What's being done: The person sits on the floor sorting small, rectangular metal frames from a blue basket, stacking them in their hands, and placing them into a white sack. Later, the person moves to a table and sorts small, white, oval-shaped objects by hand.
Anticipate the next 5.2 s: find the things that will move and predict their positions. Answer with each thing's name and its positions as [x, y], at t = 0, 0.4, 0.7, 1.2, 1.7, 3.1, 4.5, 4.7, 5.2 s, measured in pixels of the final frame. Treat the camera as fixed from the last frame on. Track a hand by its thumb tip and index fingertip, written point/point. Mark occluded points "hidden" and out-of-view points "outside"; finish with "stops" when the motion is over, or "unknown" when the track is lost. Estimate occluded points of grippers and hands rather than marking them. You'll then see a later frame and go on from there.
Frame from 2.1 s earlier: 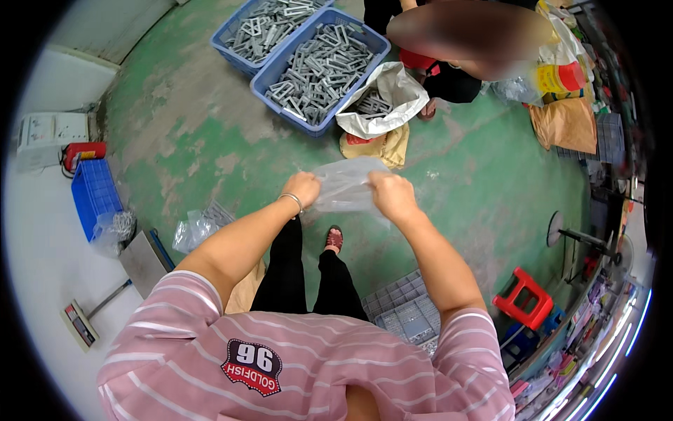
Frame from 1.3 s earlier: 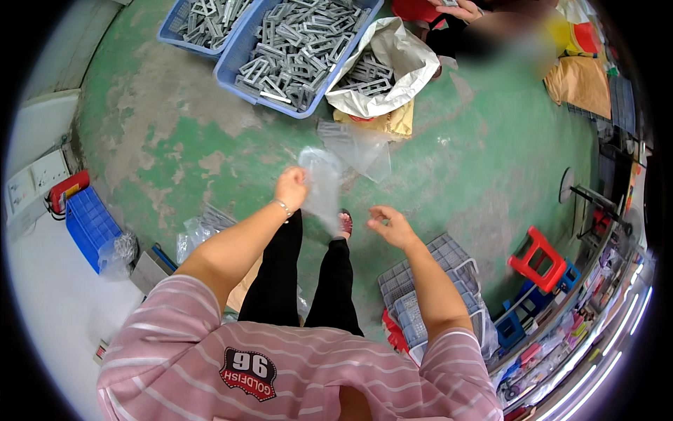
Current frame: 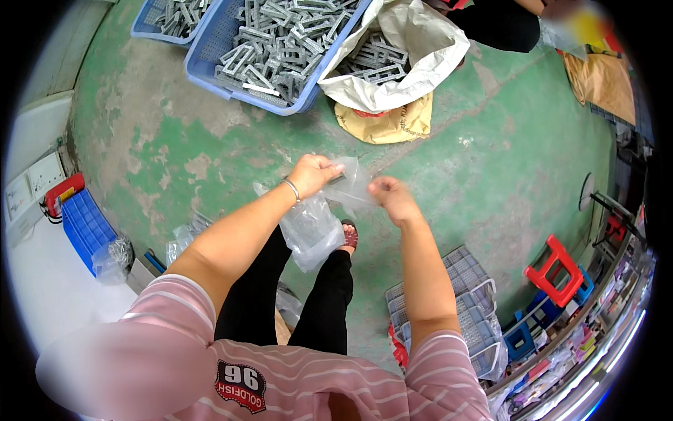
empty clear plastic bag: [310, 229] [327, 226] [316, 219] [323, 196] [285, 139] [305, 171] outside outside outside
clear plastic bag with metal frames: [350, 184] [345, 174] [336, 159] [354, 141] [365, 146] [342, 128] hidden hidden hidden
left hand: [342, 169]/[332, 180] [317, 146]/[314, 169] [303, 138]/[301, 154] [329, 140]/[324, 150] [350, 162]/[342, 142] [311, 117]/[299, 125] unknown
right hand: [368, 187]/[368, 184] [377, 165]/[379, 165] [372, 147]/[365, 145] [362, 161]/[362, 148] [362, 184]/[360, 186] [374, 164]/[368, 145] outside outside outside

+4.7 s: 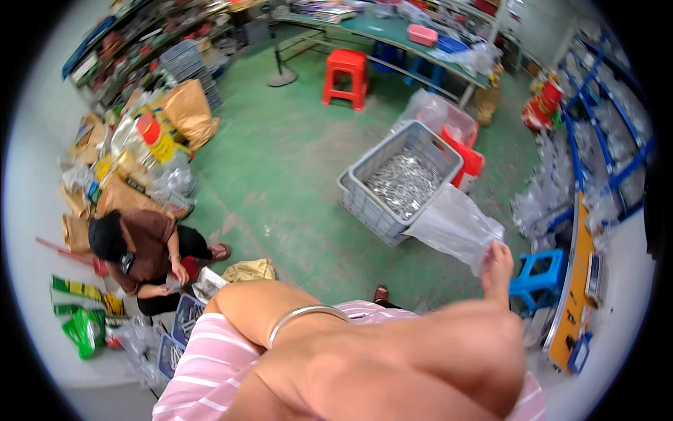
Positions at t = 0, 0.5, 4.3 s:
empty clear plastic bag: [457, 226] [522, 282] hidden
left hand: outside [605, 233]/[623, 235] [499, 95]/[499, 97]
right hand: [495, 241]/[495, 243] [541, 286]/[541, 290] [567, 60]/[567, 62]

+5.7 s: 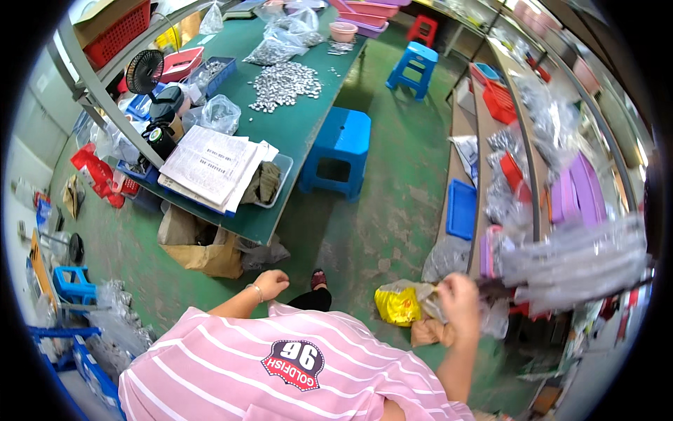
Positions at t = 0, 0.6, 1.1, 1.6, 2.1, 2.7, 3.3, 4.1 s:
blue plastic stool: [339, 147] [339, 147] [339, 147] [355, 150] [359, 160] [355, 156] [350, 139] [350, 139]
left hand: [286, 283]/[285, 280] [328, 163]/[323, 152] [312, 120]/[310, 122] [312, 124]/[312, 121] [313, 131]/[310, 125] [316, 132]/[313, 125] [315, 136]/[312, 131] [314, 139]/[310, 133]
right hand: [441, 295]/[446, 292] [438, 254]/[439, 261] [386, 126]/[385, 128] [344, 123]/[342, 117] [362, 140]/[358, 139] [356, 142]/[347, 143] [346, 48]/[346, 48] [352, 48]/[350, 48]

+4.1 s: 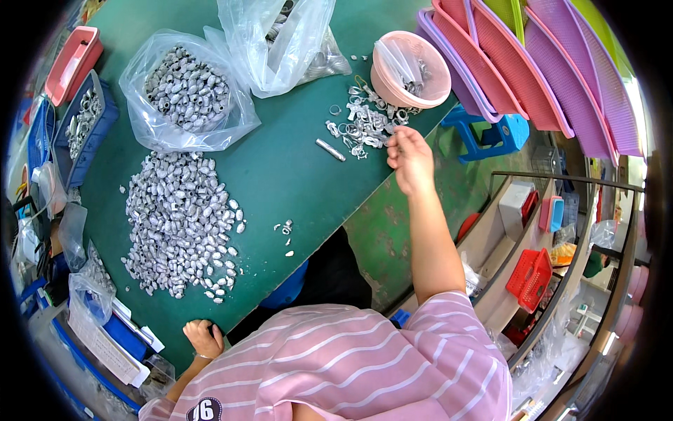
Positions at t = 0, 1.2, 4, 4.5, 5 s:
small gray metal piece: hidden [356, 161] [184, 233] [212, 290] [215, 298]
right hand: [397, 135]/[394, 128] [356, 169]/[356, 160] [190, 235]/[182, 228] [215, 287]/[196, 276] [221, 299]/[208, 280]

